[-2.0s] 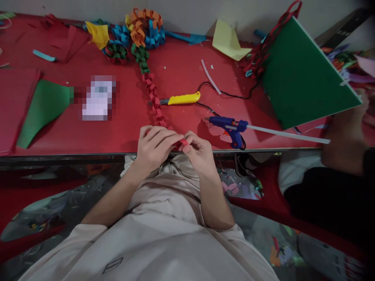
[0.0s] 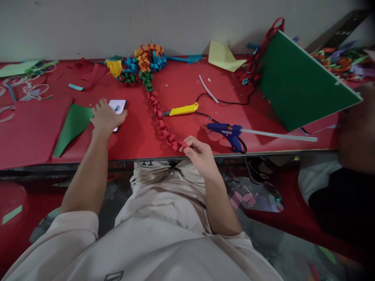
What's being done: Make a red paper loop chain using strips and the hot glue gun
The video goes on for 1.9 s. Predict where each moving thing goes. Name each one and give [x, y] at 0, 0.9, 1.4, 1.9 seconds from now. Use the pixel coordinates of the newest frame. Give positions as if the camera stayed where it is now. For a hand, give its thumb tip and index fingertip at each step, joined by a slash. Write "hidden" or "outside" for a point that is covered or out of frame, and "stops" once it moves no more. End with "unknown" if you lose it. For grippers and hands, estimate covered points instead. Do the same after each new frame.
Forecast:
left hand: [131, 111]/[107, 101] [126, 113]/[108, 102] [131, 109]/[107, 94] [179, 146]/[187, 139]

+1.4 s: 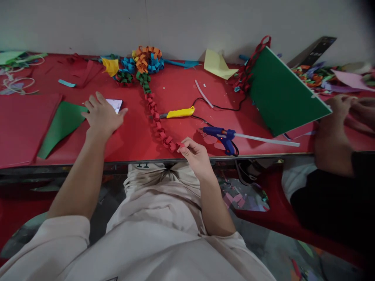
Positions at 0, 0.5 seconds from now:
left hand: [127, 110]/[102, 93] [177, 148]/[184, 141]

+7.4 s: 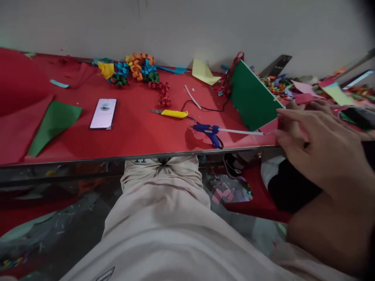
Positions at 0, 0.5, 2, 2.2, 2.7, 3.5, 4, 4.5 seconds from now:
red paper sheet: [59, 121] [143, 123] [166, 138] [166, 138] [162, 135] stops
blue hot glue gun: [209, 132] [209, 130] [227, 123] stops
right hand: [274, 133]/[273, 111] [213, 136]/[213, 134] [164, 128]/[161, 112] [167, 131]/[161, 126] [169, 133]/[161, 128] [174, 133]/[162, 119] [176, 132]/[165, 122] [175, 131]/[166, 122]

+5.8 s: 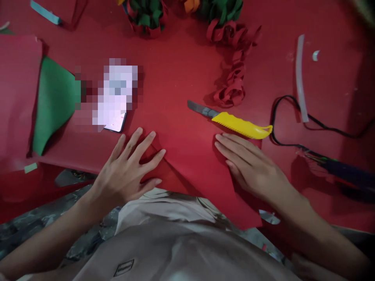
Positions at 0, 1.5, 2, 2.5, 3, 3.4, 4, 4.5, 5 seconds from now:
red paper sheet: [199, 168] [181, 177] [181, 174] [176, 172] [192, 194] [191, 174] [179, 170] [169, 171] [170, 175]
yellow utility knife: [233, 123] [233, 123] [233, 123] [233, 123] [233, 123] [233, 123] [355, 198] [232, 169] [268, 188]
left hand: [159, 175]/[164, 152] [159, 195]/[168, 175] [156, 193]/[167, 171] [158, 194]/[167, 173] [165, 194]/[170, 171] [168, 192]/[170, 170] [180, 200]/[187, 176] [188, 204]/[187, 179] [180, 212]/[183, 185]

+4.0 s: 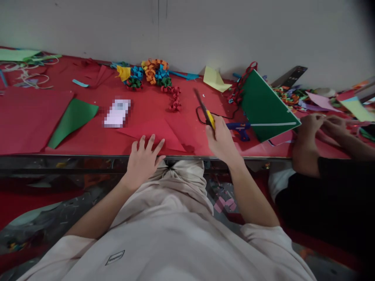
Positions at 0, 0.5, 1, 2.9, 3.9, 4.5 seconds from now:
red paper sheet: [159, 135] [154, 137] [155, 136] [157, 130] [163, 131] [166, 148]
yellow utility knife: [207, 113] [184, 129] [203, 136] [185, 130] hidden [232, 128]
left hand: [164, 156]/[165, 140] [170, 160]/[165, 143] [165, 162]/[163, 146] [165, 148]/[169, 137] [165, 149]/[171, 137] [157, 158]/[174, 157]
right hand: [207, 126]/[205, 116] [172, 143]/[190, 129] [200, 146]/[206, 136] [192, 133]/[185, 129] unknown

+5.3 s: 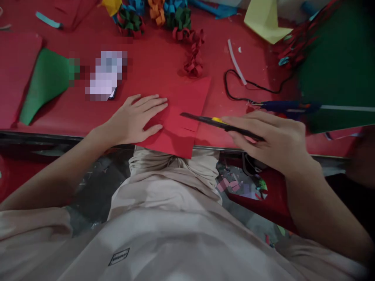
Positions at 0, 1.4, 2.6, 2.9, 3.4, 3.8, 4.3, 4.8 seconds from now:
yellow utility knife: [220, 123] [186, 120] [188, 121] [191, 123] [198, 125] [207, 129] [220, 134] [229, 103]
left hand: [160, 126]/[170, 104] [149, 123]/[157, 102] [150, 125]/[167, 108] [151, 125]/[167, 110] [152, 126]/[167, 113] [153, 125]/[165, 113] [153, 126]/[166, 112] [149, 126]/[165, 114]
right hand: [233, 133]/[222, 121] [198, 124]/[185, 116] [203, 127]/[188, 116] [206, 129]/[191, 119] [213, 132]/[198, 121] [220, 135]/[207, 124] [231, 141]/[222, 129] [238, 117]/[230, 101]

